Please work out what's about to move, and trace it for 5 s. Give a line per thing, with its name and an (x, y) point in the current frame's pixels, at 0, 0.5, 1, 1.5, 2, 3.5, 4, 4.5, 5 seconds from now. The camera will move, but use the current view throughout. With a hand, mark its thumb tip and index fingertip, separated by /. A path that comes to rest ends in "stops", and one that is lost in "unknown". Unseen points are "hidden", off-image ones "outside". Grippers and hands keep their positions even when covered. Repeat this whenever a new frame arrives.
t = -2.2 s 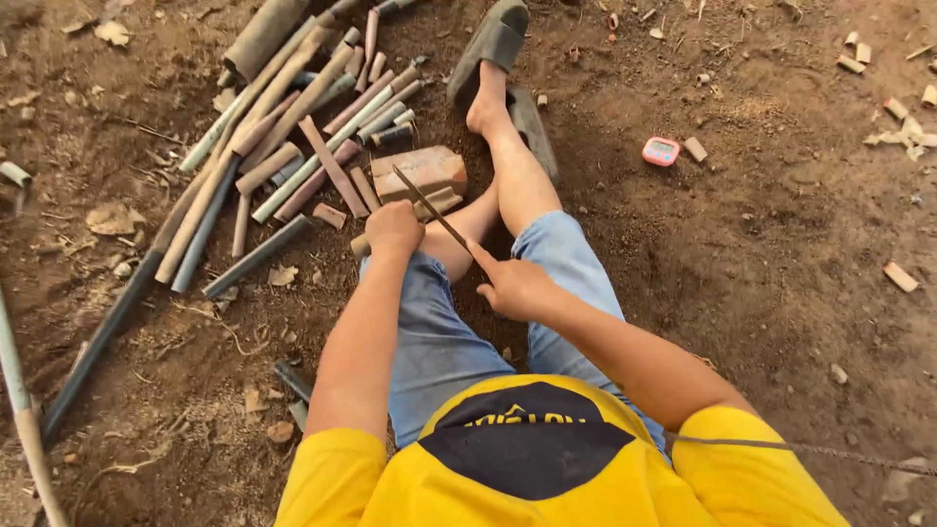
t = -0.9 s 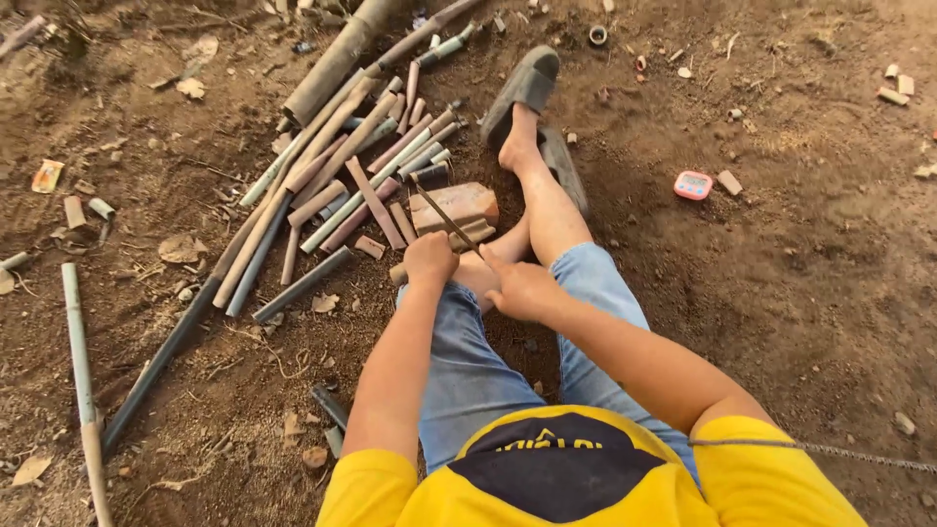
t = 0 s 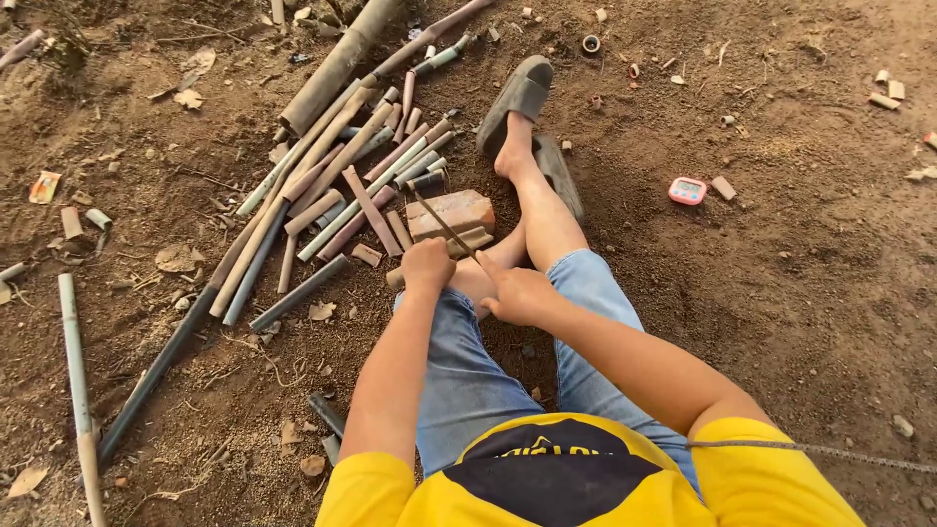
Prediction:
long thin saw blade with black handle: (452, 234) (455, 240) (453, 237) (460, 241) (461, 240) (463, 252) (462, 252) (467, 247) (500, 236)
left hand: (439, 261)/(440, 254) (436, 257)/(439, 257) (438, 260)/(441, 256) (440, 256)/(445, 252) (442, 259)/(446, 252) (440, 263)/(440, 255) (434, 262)/(434, 256) (444, 258)/(443, 257) (465, 253)/(447, 253)
right hand: (485, 301)/(483, 254) (476, 302)/(479, 257) (473, 307)/(479, 257) (482, 303)/(487, 258) (484, 298)/(488, 254) (487, 317)/(490, 268) (492, 320)/(494, 274) (488, 309)/(494, 266) (528, 297)/(523, 281)

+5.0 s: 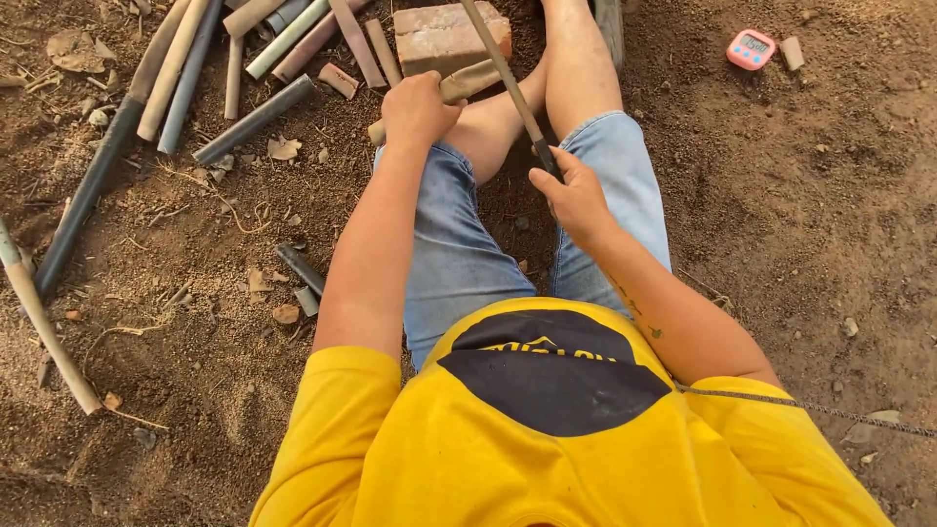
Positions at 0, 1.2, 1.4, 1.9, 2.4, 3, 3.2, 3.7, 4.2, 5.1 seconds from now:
long thin saw blade with black handle: (511, 86) (483, 112) (479, 112) (473, 106) (471, 100) (461, 96) (466, 116) (484, 114) (475, 124) (471, 116)
left hand: (457, 100)/(434, 97) (458, 112)/(439, 97) (458, 110)/(439, 100) (453, 105)/(436, 98) (451, 107)/(426, 99) (438, 121)/(434, 109) (439, 112)/(437, 111) (452, 117)/(442, 110) (447, 119)/(438, 116) (445, 121)/(439, 120)
right hand: (537, 175)/(532, 153) (527, 167)/(498, 182) (518, 175)/(497, 182) (514, 170)/(491, 181) (502, 151)/(481, 164) (499, 152)/(478, 165) (501, 157)/(483, 168) (522, 163)/(504, 175) (523, 180)/(503, 188) (514, 172)/(495, 184)

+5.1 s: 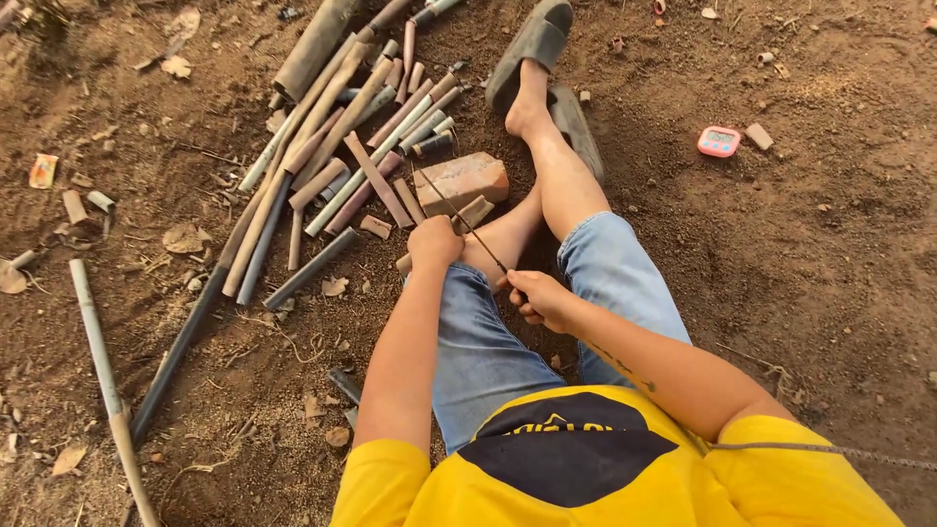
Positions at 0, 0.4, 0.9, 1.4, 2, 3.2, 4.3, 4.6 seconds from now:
long thin saw blade with black handle: (471, 231) (458, 213) (461, 201) (459, 203) (464, 203) (463, 199) (443, 202) (448, 210)
short tan split pipe piece: (445, 236) (441, 222) (443, 210) (446, 212) (444, 212) (446, 210) (427, 220) (422, 220)
left hand: (452, 237)/(448, 237) (446, 223)/(442, 222) (456, 214)/(444, 211) (453, 215)/(448, 214) (460, 212)/(446, 212) (460, 211)/(447, 209) (436, 221)/(429, 219) (432, 222)/(425, 222)
right hand: (513, 271)/(500, 283) (496, 252)/(490, 264) (498, 242)/(486, 255) (495, 249)/(489, 261) (501, 236)/(485, 260) (486, 216)/(481, 242) (482, 237)/(474, 257) (496, 253)/(487, 259)

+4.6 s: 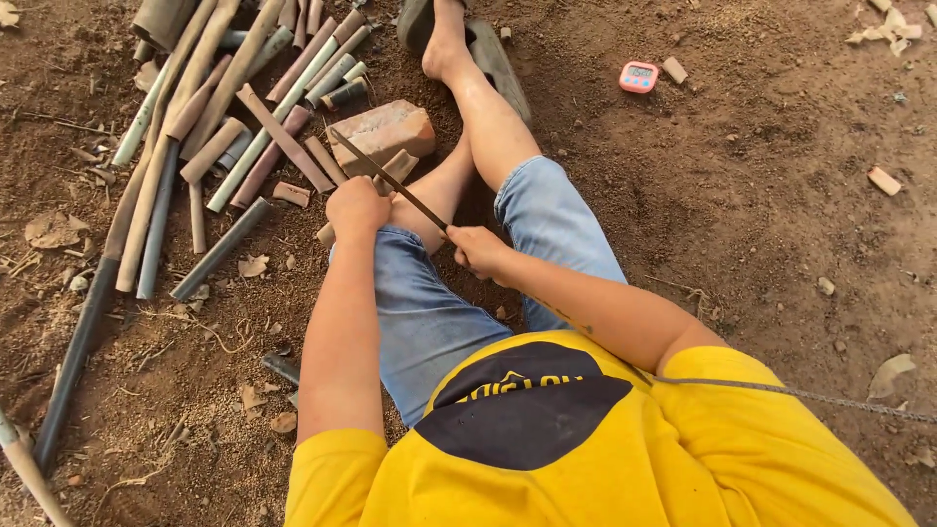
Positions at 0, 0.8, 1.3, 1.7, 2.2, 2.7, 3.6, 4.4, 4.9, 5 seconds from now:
long thin saw blade with black handle: (395, 186) (395, 179) (403, 180) (406, 185) (402, 180) (399, 166) (402, 181) stops
short tan split pipe piece: (367, 198) (375, 197) (381, 196) stops
left hand: (378, 200)/(371, 199) (380, 199)/(380, 198) (386, 197)/(387, 200) (390, 195)/(385, 197) (387, 193)/(384, 195) (388, 185)/(390, 192) (397, 194)/(383, 195) (388, 199)/(380, 196) (392, 191)/(381, 193) (397, 192)/(385, 193)
right hand: (452, 228)/(442, 235) (434, 211)/(432, 205) (447, 215)/(446, 207) (453, 220)/(450, 214) (447, 215)/(445, 208) (441, 205)/(439, 201) (449, 216)/(444, 207) (449, 224)/(443, 214) (457, 229)/(443, 222) (458, 236)/(446, 232)

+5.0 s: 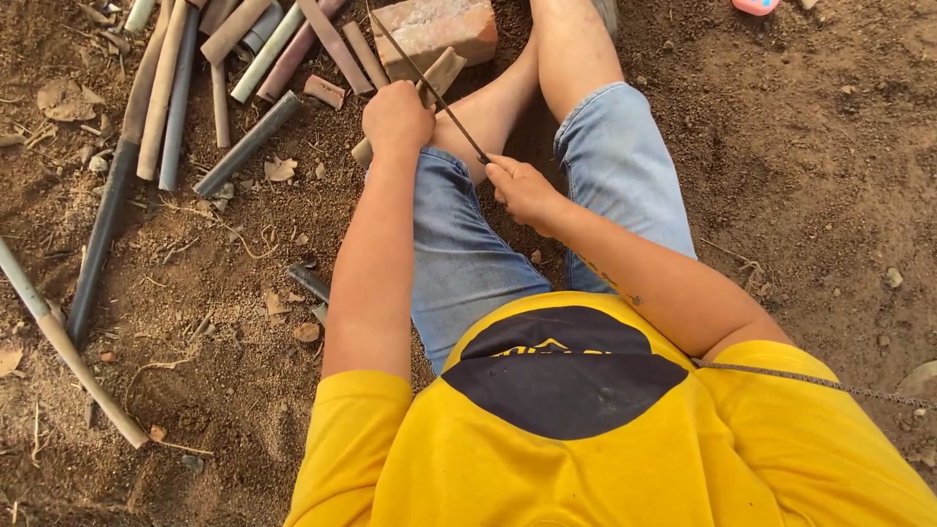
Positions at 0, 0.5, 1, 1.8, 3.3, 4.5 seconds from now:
long thin saw blade with black handle: (439, 100) (455, 100) (412, 63) (423, 74) (421, 92) (428, 93)
short tan split pipe piece: (408, 105) (413, 106) (413, 107) (414, 109) (400, 114) (386, 112)
left hand: (426, 108)/(411, 108) (417, 114)/(415, 105) (425, 114)/(416, 112) (421, 107)/(415, 109) (418, 115)/(405, 114) (415, 114)/(389, 108)
right hand: (491, 169)/(477, 162) (512, 172)/(504, 149) (446, 130)/(447, 81) (482, 144)/(463, 116) (479, 154)/(453, 113) (486, 163)/(452, 108)

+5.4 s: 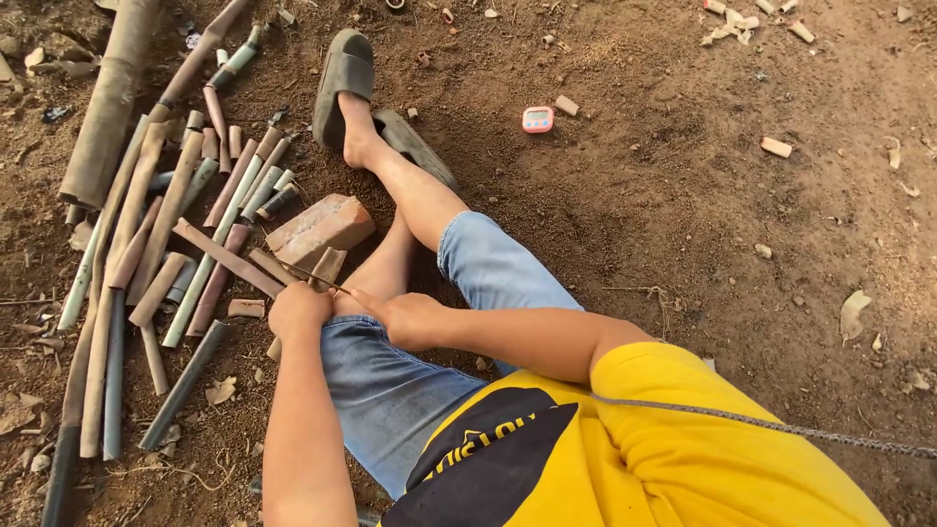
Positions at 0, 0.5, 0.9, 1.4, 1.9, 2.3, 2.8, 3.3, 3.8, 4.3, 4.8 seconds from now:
right hand: (396, 316)/(353, 289) (397, 313)/(357, 290) (381, 309)/(342, 283) (384, 303)/(346, 278) (371, 305)/(340, 277) (376, 321)/(348, 285) (386, 333)/(362, 294) (381, 325)/(359, 290) (398, 324)/(364, 303) (393, 328)/(368, 303) (381, 318)/(370, 304)

